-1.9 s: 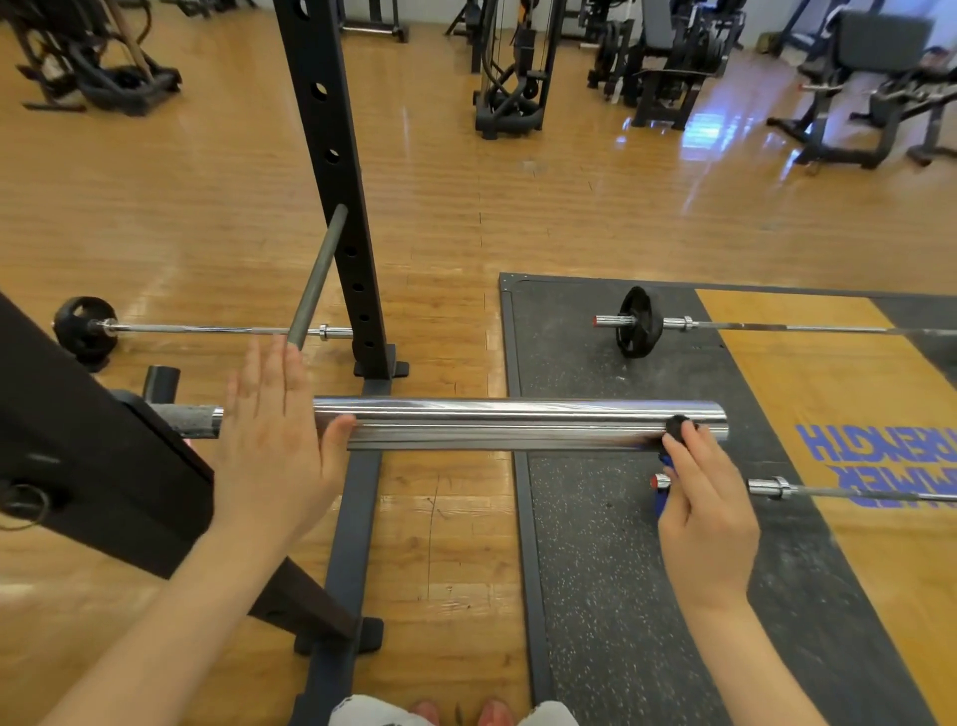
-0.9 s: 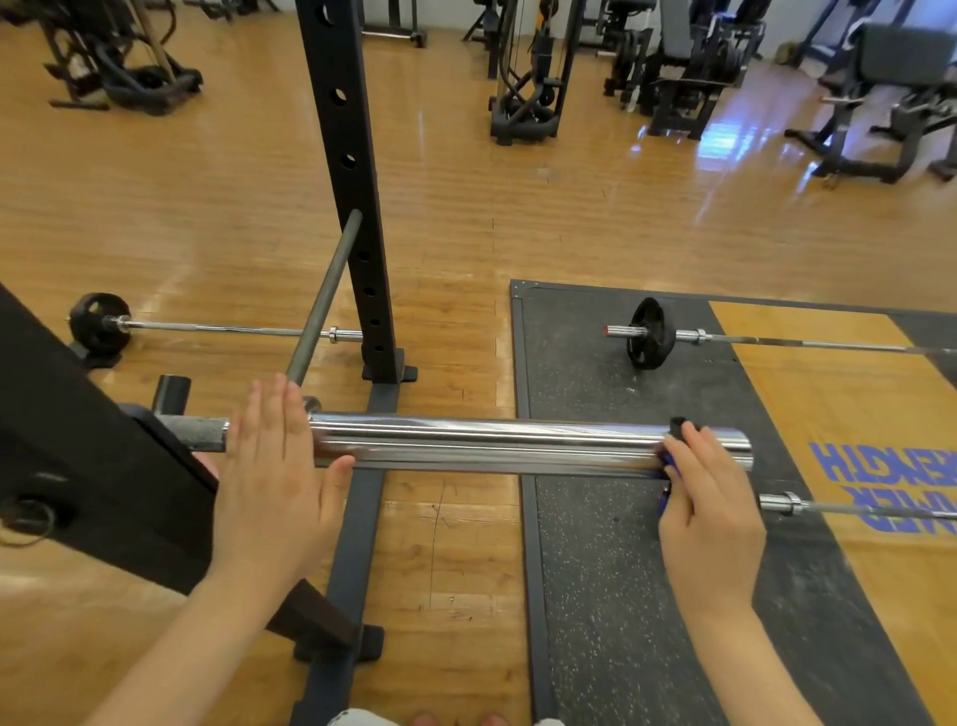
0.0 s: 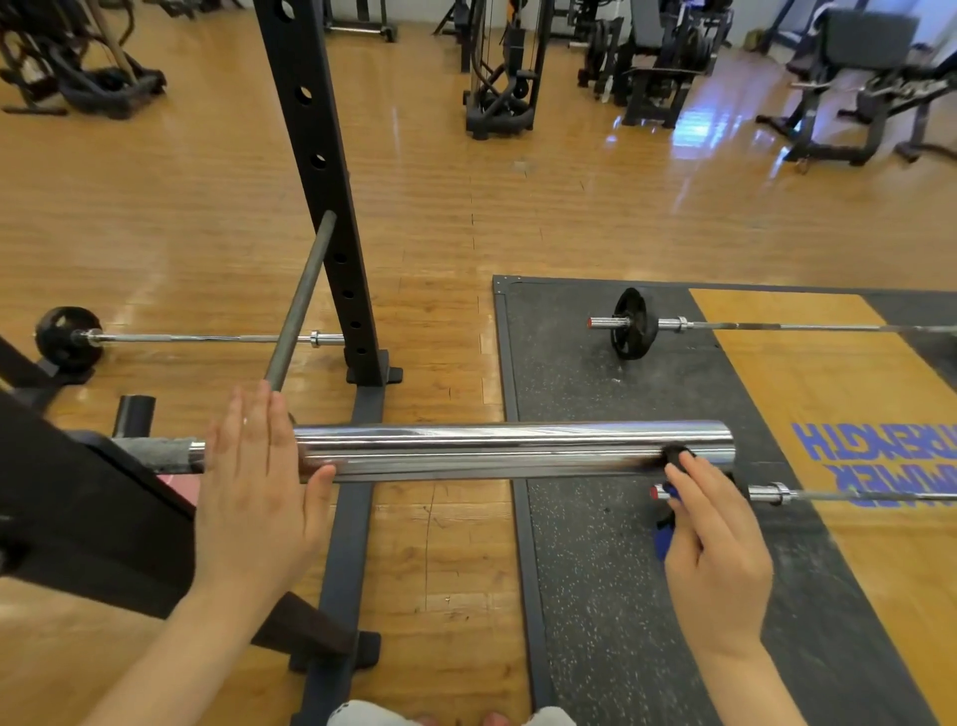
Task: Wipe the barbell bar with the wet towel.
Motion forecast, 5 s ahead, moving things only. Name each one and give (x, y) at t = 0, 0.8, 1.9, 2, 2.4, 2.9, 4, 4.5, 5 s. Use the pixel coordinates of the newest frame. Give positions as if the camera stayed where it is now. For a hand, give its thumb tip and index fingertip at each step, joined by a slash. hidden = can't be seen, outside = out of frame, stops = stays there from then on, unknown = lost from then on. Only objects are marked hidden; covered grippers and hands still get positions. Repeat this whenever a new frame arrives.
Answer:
black and blue towel: (668, 491) (652, 431) (650, 448) (650, 450) (643, 449) (649, 432) (648, 429) (655, 473) (650, 449)
left hand: (329, 443)/(269, 394) (335, 442)/(269, 398) (326, 446)/(256, 394) (328, 437)/(261, 385) (329, 415)/(261, 356) (318, 419)/(259, 371) (322, 405)/(275, 367) (330, 429)/(272, 385) (327, 450)/(264, 401)
right hand: (686, 489)/(674, 462) (663, 427)/(655, 399) (663, 468)/(650, 440) (664, 466)/(653, 437) (654, 472)/(642, 443) (665, 440)/(655, 415) (660, 433)/(651, 405) (670, 480)/(660, 448) (658, 474)/(646, 447)

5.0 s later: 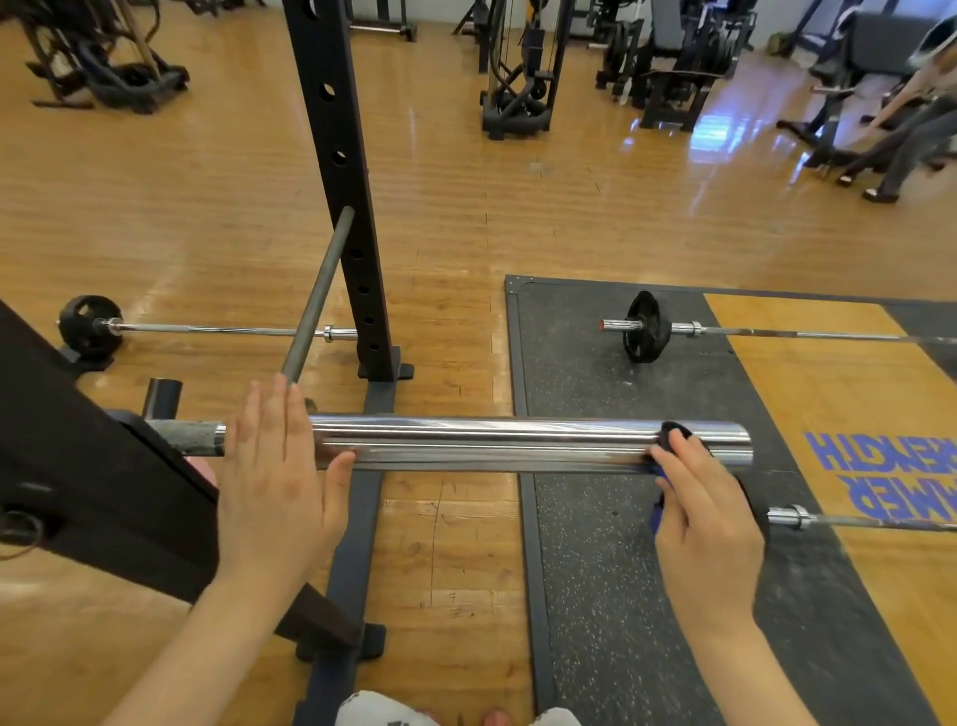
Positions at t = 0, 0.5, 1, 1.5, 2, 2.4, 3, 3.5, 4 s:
black and blue towel: (667, 448) (641, 418) (669, 453) (647, 466) (644, 431) (652, 441) (653, 464) (644, 446) (625, 439)
left hand: (349, 437)/(288, 388) (357, 385)/(306, 362) (336, 438)/(296, 396) (346, 393)/(299, 365) (344, 448)/(291, 393) (356, 392)/(300, 348) (339, 411)/(292, 371) (339, 428)/(290, 374) (342, 416)/(292, 371)
right hand: (675, 473)/(663, 446) (656, 416)/(647, 397) (683, 463)/(675, 433) (660, 485)/(647, 455) (659, 437)/(651, 415) (664, 455)/(652, 429) (667, 467)/(656, 438) (654, 465)/(641, 440) (641, 444)/(631, 420)

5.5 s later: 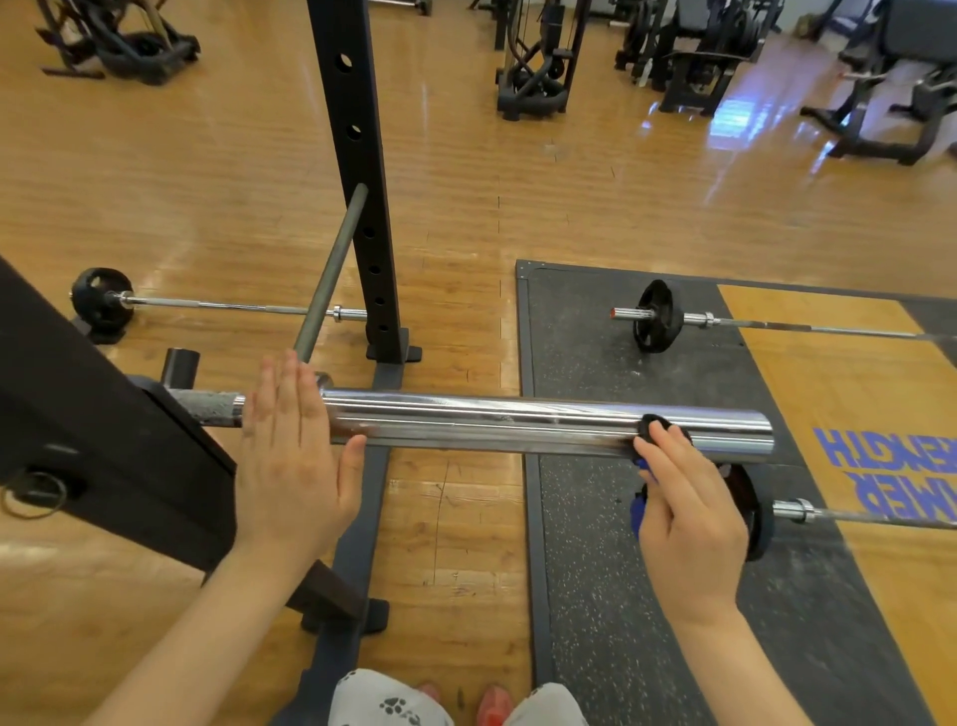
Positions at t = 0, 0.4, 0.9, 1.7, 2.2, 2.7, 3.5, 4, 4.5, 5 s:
black and blue towel: (644, 452) (659, 447) (645, 461) (644, 428) (637, 478) (629, 476) (628, 468) (626, 430) (633, 480) (622, 428)
left hand: (362, 416)/(300, 360) (366, 368)/(303, 323) (366, 409)/(295, 351) (380, 415)/(311, 353) (379, 361)/(315, 305) (375, 405)/(300, 347) (367, 401)/(296, 347) (371, 381)/(304, 323) (372, 360)/(319, 315) (353, 371)/(292, 319)
right hand: (658, 459)/(643, 434) (680, 401)/(669, 375) (659, 463)/(648, 430) (660, 419)/(649, 394) (655, 474)/(641, 440) (642, 473)/(631, 446) (644, 472)/(634, 435) (633, 443)/(622, 420) (653, 468)/(639, 433) (635, 454)/(617, 429)

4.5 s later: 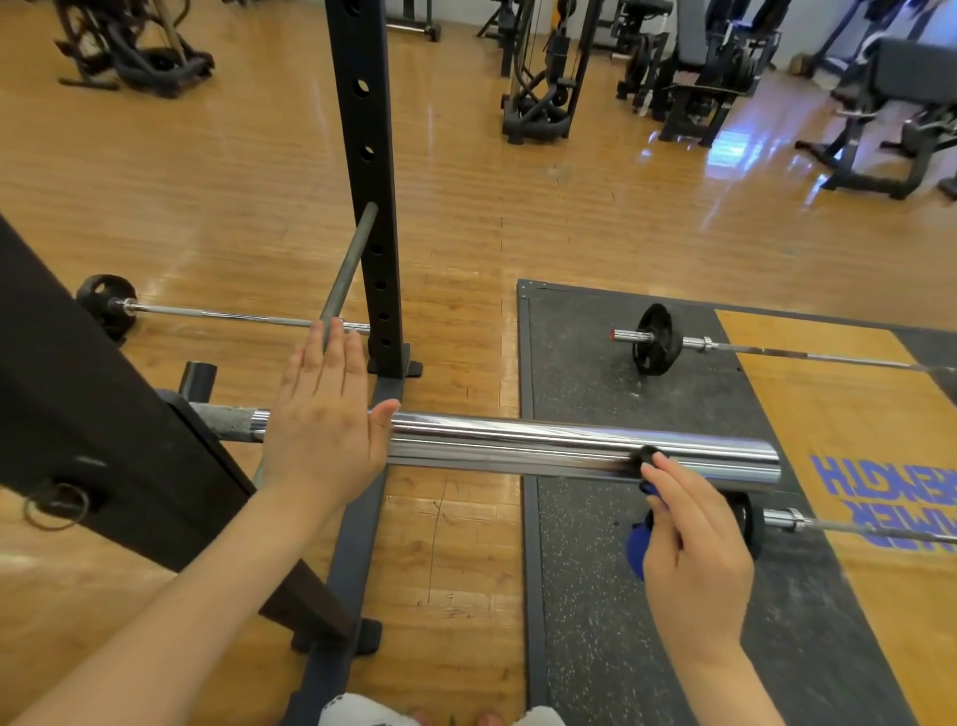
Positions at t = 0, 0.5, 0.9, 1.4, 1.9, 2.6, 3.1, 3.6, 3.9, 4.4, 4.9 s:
black and blue towel: (643, 506) (632, 454) (632, 474) (620, 496) (615, 451) (612, 437) (637, 483) (611, 467) (618, 507) (601, 454) (584, 441)
left hand: (390, 381)/(338, 334) (372, 391)/(312, 338) (389, 366)/(329, 308) (388, 424)/(338, 365) (384, 407)/(331, 354) (386, 381)/(330, 322) (387, 402)/(330, 361) (386, 430)/(328, 369) (378, 400)/(325, 352) (378, 417)/(328, 364) (379, 399)/(331, 345)
right hand: (664, 495)/(649, 459) (645, 480)/(627, 455) (650, 450)/(636, 422) (638, 495)/(620, 464) (624, 470)/(611, 449) (624, 460)/(614, 436) (656, 463)/(640, 428) (620, 489)/(601, 466) (642, 508)/(613, 483) (613, 471)/(594, 454) (604, 442)/(590, 420)

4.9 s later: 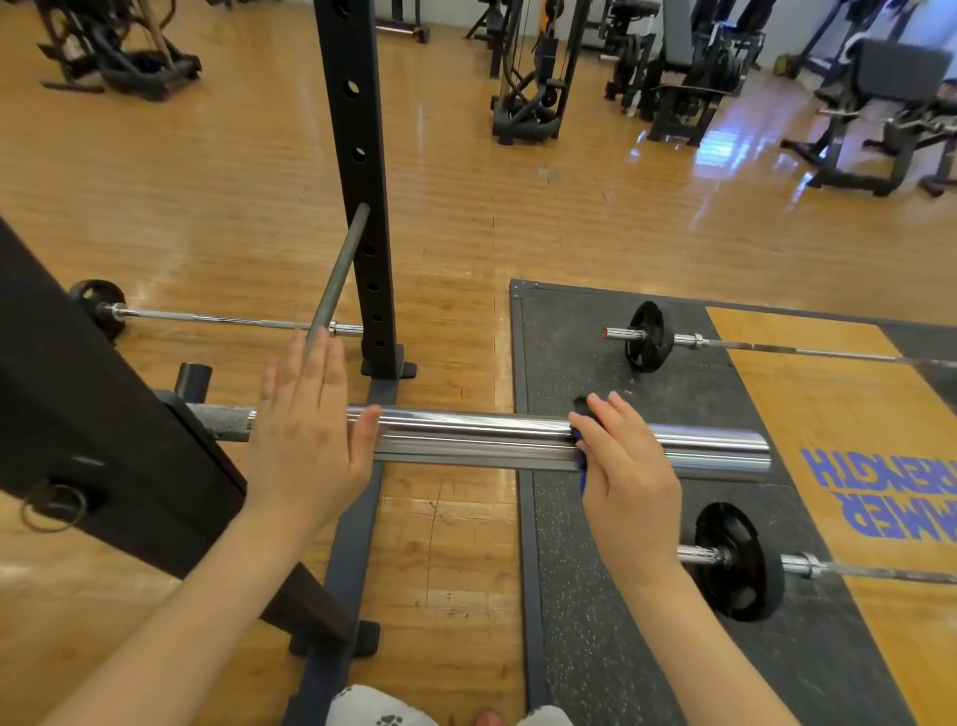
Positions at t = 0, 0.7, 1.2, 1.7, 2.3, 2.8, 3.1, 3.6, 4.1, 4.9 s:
black and blue towel: (579, 434) (597, 450) (592, 506) (594, 487) (574, 472) (560, 432) (589, 459) (567, 504) (546, 487) (571, 477)
left hand: (375, 397)/(326, 343) (379, 387)/(342, 351) (370, 435)/(329, 369) (377, 389)/(332, 345) (370, 394)/(317, 331) (368, 431)/(327, 370) (374, 400)/(321, 353) (378, 395)/(326, 345) (372, 384)/(311, 329) (373, 398)/(321, 337)
right hand: (598, 434)/(584, 413) (614, 423)/(605, 404) (615, 494)/(595, 465) (607, 490)/(595, 464) (584, 488)/(571, 464) (561, 457)/(553, 432) (610, 442)/(599, 415) (586, 490)/(568, 466) (557, 488)/(541, 464) (592, 462)/(578, 432)

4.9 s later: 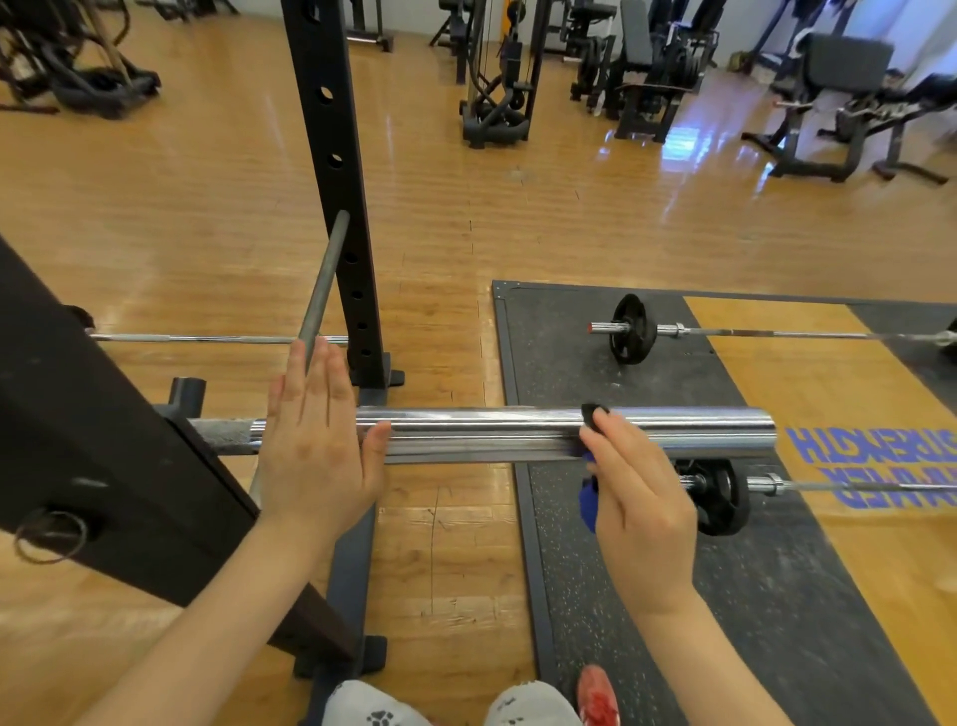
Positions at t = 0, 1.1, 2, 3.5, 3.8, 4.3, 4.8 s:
black and blue towel: (589, 464) (715, 430) (644, 437) (545, 451) (542, 462) (529, 419) (511, 423)
left hand: (382, 400)/(322, 341) (390, 412)/(342, 354) (378, 426)/(329, 357) (387, 386)/(326, 352) (387, 387)/(328, 350) (375, 415)/(322, 368) (374, 406)/(321, 360)
right hand: (610, 447)/(592, 418) (727, 434)/(721, 411) (638, 437)/(654, 397) (552, 478)/(539, 447) (553, 484)/(534, 459) (542, 428)/(532, 409) (518, 444)/(509, 416)

